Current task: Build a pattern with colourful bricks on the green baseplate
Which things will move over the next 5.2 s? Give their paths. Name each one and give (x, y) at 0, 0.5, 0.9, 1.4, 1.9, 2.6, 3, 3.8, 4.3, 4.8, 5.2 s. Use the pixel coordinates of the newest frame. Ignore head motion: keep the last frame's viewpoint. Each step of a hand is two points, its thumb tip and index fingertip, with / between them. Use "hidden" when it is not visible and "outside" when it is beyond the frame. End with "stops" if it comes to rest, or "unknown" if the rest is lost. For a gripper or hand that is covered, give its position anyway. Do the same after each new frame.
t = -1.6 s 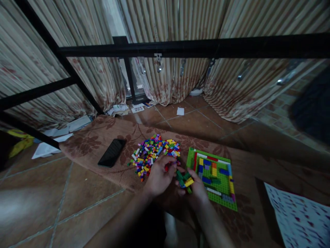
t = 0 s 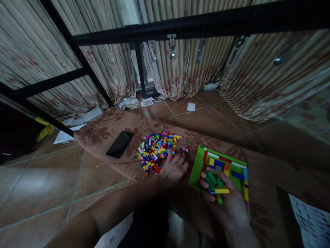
handful of mostly green bricks: (216, 185) (207, 181) (209, 182) (214, 182) (195, 172) (176, 152) (181, 153) stops
pile of colourful bricks: (159, 150) (157, 146) (153, 149) (153, 146) (152, 146) (154, 149) (153, 144) (158, 148) stops
left hand: (185, 170)/(187, 165) (172, 156)/(174, 152) (186, 153)/(187, 151) (188, 146)/(190, 143) (174, 149)/(178, 147) (172, 184)/(176, 169) (165, 167)/(170, 160) (160, 153)/(156, 142) (281, 228)/(280, 227) unknown
right hand: (218, 173)/(208, 170) (210, 169)/(202, 167) (210, 169)/(204, 167) (214, 170)/(207, 169) (194, 160)/(191, 159) (174, 151)/(175, 147) (182, 151)/(181, 143) (273, 192)/(266, 186) (265, 191)/(259, 189) (259, 186)/(253, 182) (233, 185)/(227, 178)

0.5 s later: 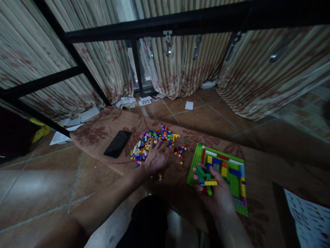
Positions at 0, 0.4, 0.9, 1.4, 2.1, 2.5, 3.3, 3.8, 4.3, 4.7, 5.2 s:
handful of mostly green bricks: (205, 179) (207, 179) (212, 179) (193, 170) (174, 151) (179, 151) stops
left hand: (170, 155)/(172, 151) (184, 151)/(186, 149) (186, 144)/(188, 141) (172, 147)/(176, 146) (170, 182)/(174, 168) (164, 166)/(169, 159) (158, 152)/(154, 141) (278, 222)/(276, 221) unknown
right hand: (208, 167)/(200, 165) (208, 166)/(202, 165) (212, 168)/(205, 166) (193, 158)/(190, 157) (172, 149)/(173, 145) (180, 149)/(179, 142) (269, 187)/(263, 182) (262, 187)/(256, 185) (256, 182)/(251, 178) (231, 182)/(225, 175) (231, 184)/(223, 176)

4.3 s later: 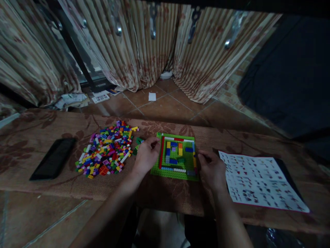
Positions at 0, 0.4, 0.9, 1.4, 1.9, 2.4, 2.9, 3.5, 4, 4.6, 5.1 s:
dark green brick: (181, 161) (181, 159) (181, 160) (186, 152) (183, 153) (183, 153) (175, 179) (168, 176) (167, 176) stops
right hand: (200, 154)/(198, 152) (185, 161)/(181, 156) (185, 162)/(179, 158) (188, 154)/(186, 150) (185, 155)/(184, 150) (186, 156)/(185, 151) (179, 183)/(175, 179) (173, 180)/(169, 178) (173, 178)/(168, 180) (172, 178)/(168, 177) (172, 179)/(167, 174)

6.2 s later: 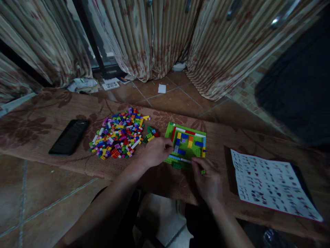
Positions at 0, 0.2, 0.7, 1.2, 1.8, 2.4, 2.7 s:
left hand: (172, 149)/(174, 151) (174, 164)/(176, 162) (174, 168)/(175, 167) (174, 168)/(176, 167) (168, 145)/(168, 146) (178, 158)/(180, 156) (175, 159)/(176, 161)
right hand: (194, 163)/(190, 161) (200, 162)/(198, 159) (205, 160)/(201, 157) (207, 158)/(203, 156) (213, 157)/(211, 156) (197, 168)/(194, 163) (197, 168)/(194, 166)

